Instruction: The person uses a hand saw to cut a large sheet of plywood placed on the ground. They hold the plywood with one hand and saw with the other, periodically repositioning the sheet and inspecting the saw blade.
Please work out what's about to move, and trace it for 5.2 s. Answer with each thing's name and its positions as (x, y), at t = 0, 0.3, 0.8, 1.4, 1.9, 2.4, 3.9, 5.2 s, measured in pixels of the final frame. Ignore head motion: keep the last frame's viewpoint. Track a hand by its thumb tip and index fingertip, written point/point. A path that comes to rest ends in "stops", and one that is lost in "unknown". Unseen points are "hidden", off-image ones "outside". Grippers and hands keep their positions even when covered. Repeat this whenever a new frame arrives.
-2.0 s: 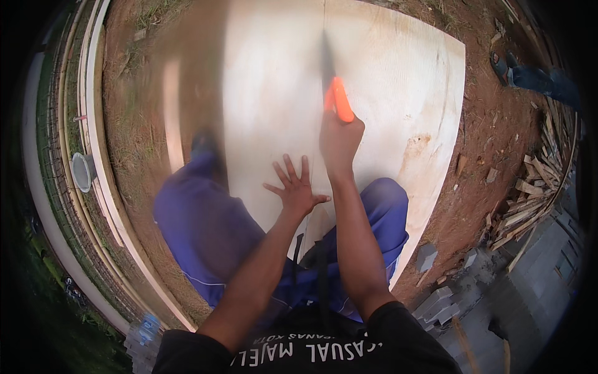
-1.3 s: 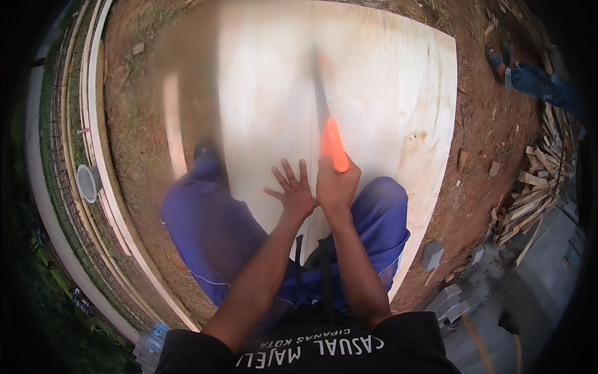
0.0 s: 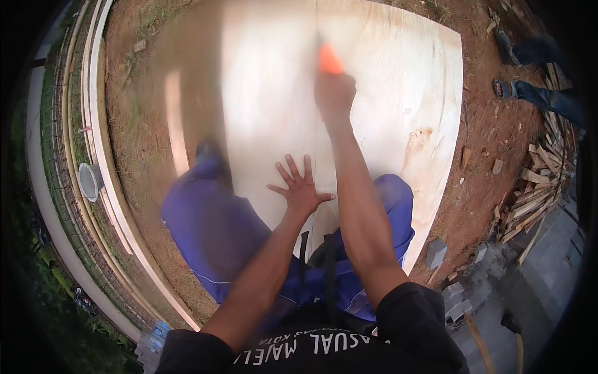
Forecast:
hand saw with orange handle and blue blade: (327, 58) (320, 106) (320, 95) (349, 124) (376, 133) (381, 133) (308, 64) (358, 3)
right hand: (322, 87)/(323, 97) (330, 139)/(325, 141) (330, 136)/(328, 146) (362, 176)/(361, 184) (394, 185)/(390, 166) (391, 179)/(389, 168) (326, 84)/(321, 95) (394, 90)/(387, 96)

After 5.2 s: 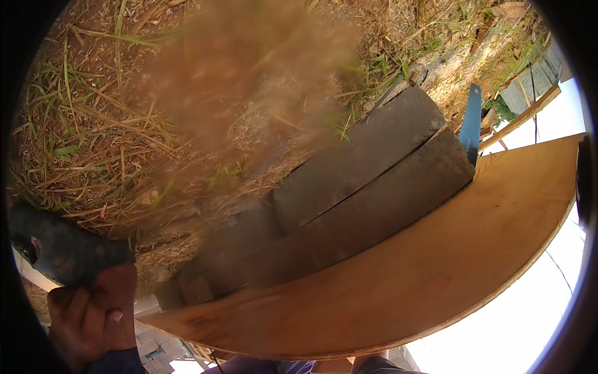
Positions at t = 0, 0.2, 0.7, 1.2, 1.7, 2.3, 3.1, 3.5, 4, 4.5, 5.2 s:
hand saw with orange handle and blue blade: (471, 129) (475, 131) (429, 232) (447, 292) (413, 283) (375, 227) (371, 228) (371, 228) (371, 228) (371, 228) (373, 217)
large plywood sheet: (402, 280) (402, 280) (402, 280) (402, 280) (402, 280) (402, 280) (319, 239) (277, 248) (251, 247) (268, 184) (232, 167)
left hand: (132, 304)/(121, 297) (131, 301)/(119, 294) (104, 274)/(92, 268) (197, 364)/(160, 349) (265, 346)/(235, 348) (178, 280)/(135, 274) (164, 271)/(126, 256) (140, 292)/(132, 281) (113, 304)/(101, 293) (75, 260)/(60, 236) (66, 260)/(45, 241)
right hand: (428, 287)/(420, 278) (427, 286)/(419, 280) (413, 283)/(401, 283) (405, 289)/(400, 292) (362, 285)/(358, 288) (326, 239)/(333, 233) (287, 228)/(297, 225) (290, 237)/(299, 233) (287, 240)/(298, 235) (280, 230)/(295, 224) (313, 241)/(337, 232)

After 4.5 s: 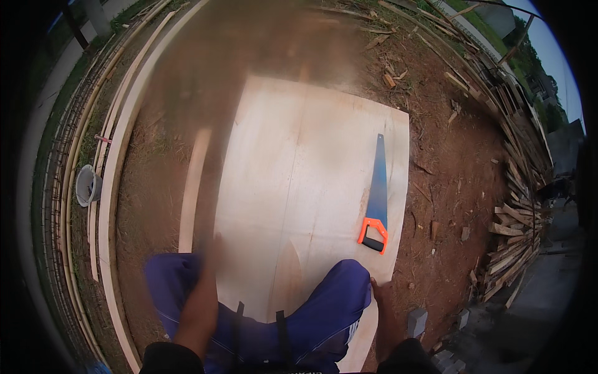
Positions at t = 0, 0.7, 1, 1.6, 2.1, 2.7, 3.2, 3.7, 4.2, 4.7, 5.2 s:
hand saw with orange handle and blue blade: (377, 196) (366, 195) (371, 192) (327, 192) (348, 198) (353, 203) stops
large plywood sheet: (308, 220) (299, 229) (299, 229) (299, 229) (299, 229) (314, 302) (321, 299) (287, 309) (285, 327) (294, 324) (321, 288)
left hand: (215, 233)/(210, 241) (212, 231)/(202, 238) (216, 237)/(201, 236) (224, 232)/(213, 240) (217, 230)/(211, 236) (208, 213)/(203, 224) (217, 227)/(219, 238) (222, 228)/(215, 237) (224, 218)/(219, 232) (221, 224)/(214, 235) (228, 249)/(221, 253)
right hand: (368, 278)/(391, 277) (362, 246)/(369, 227) (361, 239)/(366, 221) (329, 228)/(334, 210) (343, 250)/(357, 231) (360, 310)/(365, 322) (372, 310)/(376, 327) outside (268, 340)/(257, 342) (266, 339)/(260, 341) (331, 342)/(337, 340)

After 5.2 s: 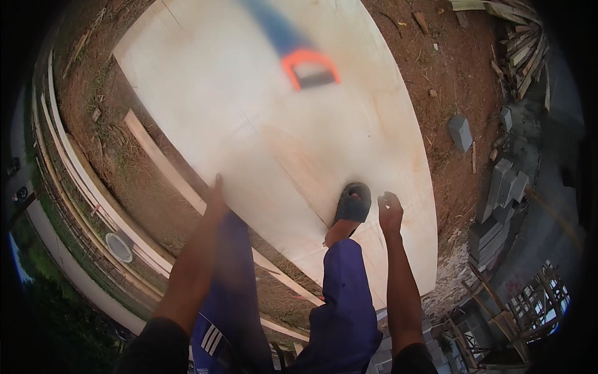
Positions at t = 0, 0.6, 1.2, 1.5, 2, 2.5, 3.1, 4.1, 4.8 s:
hand saw with orange handle and blue blade: (285, 39) (274, 34) (183, 53) (172, 75) (176, 44) (195, 41) (208, 39) (193, 72) (197, 80)
large plywood sheet: (313, 154) (268, 87) stops
left hand: (219, 175)/(222, 181) (237, 182)/(229, 184) (242, 182)/(235, 185) (243, 182)/(226, 179) (240, 180)/(214, 178) (183, 131)/(176, 139) (228, 130)/(213, 124) (200, 132)/(199, 127) (276, 145)/(249, 112)
right hand: (377, 197)/(383, 191) (314, 89)/(310, 80) (226, 73)/(229, 61) (215, 104)/(220, 87) (190, 46)/(195, 47) (213, 37)/(209, 39) (220, 42)/(218, 47) (214, 88)/(207, 71) (224, 102)/(219, 93)

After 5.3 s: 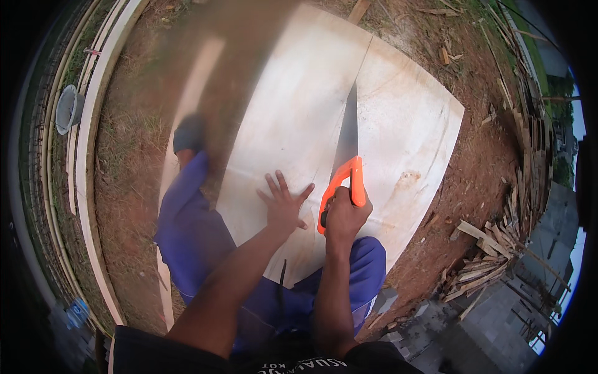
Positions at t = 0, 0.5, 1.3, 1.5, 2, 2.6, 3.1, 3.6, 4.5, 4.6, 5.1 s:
hand saw with orange handle and blue blade: (347, 151) (362, 116) (361, 117) (352, 152) (349, 158) (362, 116) (363, 118) (350, 140) (342, 175) (346, 171) (358, 137)
right hand: (343, 179)/(340, 166) (363, 142)/(359, 138) (363, 145)/(358, 140) (351, 181)/(346, 180) (346, 186)/(344, 170) (359, 138)/(355, 145) (353, 143)/(353, 152) (349, 164)/(341, 173) (334, 198)/(344, 181) (337, 195)/(342, 178) (350, 164)/(347, 166)

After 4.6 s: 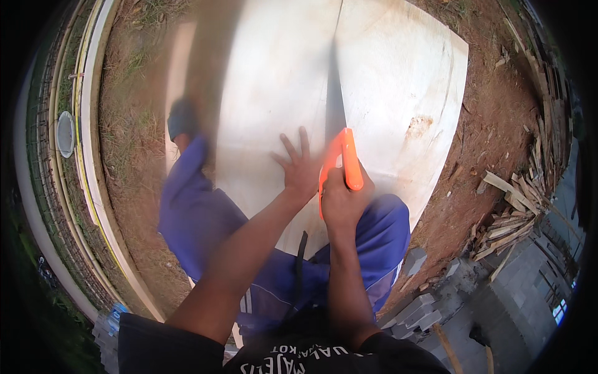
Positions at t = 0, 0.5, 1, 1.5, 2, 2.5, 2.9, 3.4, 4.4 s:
hand saw with orange handle and blue blade: (336, 122) (342, 81) (338, 67) (335, 86) (329, 119) (329, 140) (325, 143) (327, 134) (383, 209)
left hand: (316, 171)/(320, 139) (322, 176)/(323, 143) (324, 175)/(322, 143) (319, 181)/(322, 140) (329, 169)/(322, 142) (319, 168)/(315, 139) (325, 168)/(320, 137) (322, 168)/(316, 137) (319, 147)/(310, 131)
right hand: (329, 150)/(333, 130) (339, 112)/(336, 116) (336, 104)/(335, 110) (333, 130)/(327, 125) (331, 154)/(325, 146) (332, 181)/(335, 153) (325, 171)/(320, 172) (326, 162)/(326, 143) (402, 288)/(402, 277)

